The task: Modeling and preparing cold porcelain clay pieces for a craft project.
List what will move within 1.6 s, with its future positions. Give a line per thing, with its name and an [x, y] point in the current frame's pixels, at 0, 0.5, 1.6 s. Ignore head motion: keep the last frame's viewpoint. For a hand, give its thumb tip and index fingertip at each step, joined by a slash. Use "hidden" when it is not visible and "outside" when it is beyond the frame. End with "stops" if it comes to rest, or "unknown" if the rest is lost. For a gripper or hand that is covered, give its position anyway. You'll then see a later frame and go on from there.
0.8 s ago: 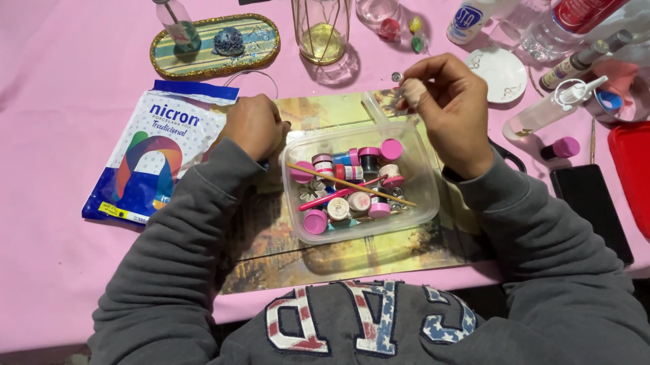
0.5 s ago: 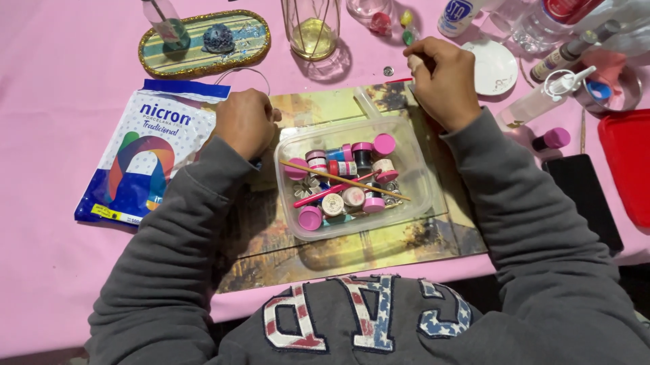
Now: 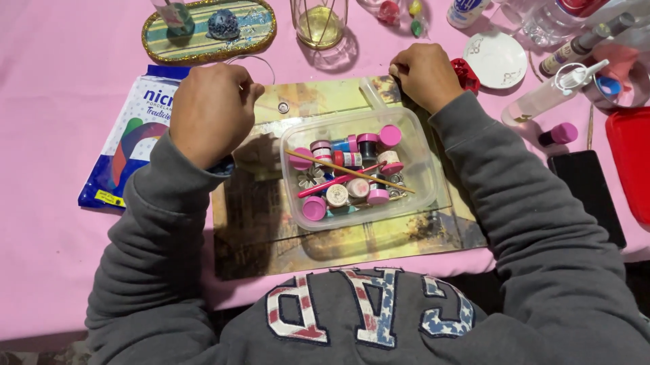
left hand: [255, 88]/[245, 94] [280, 103]/[262, 107] [303, 126]/[279, 136]
right hand: [395, 67]/[394, 61] [410, 58]/[409, 56] [416, 159]/[409, 152]

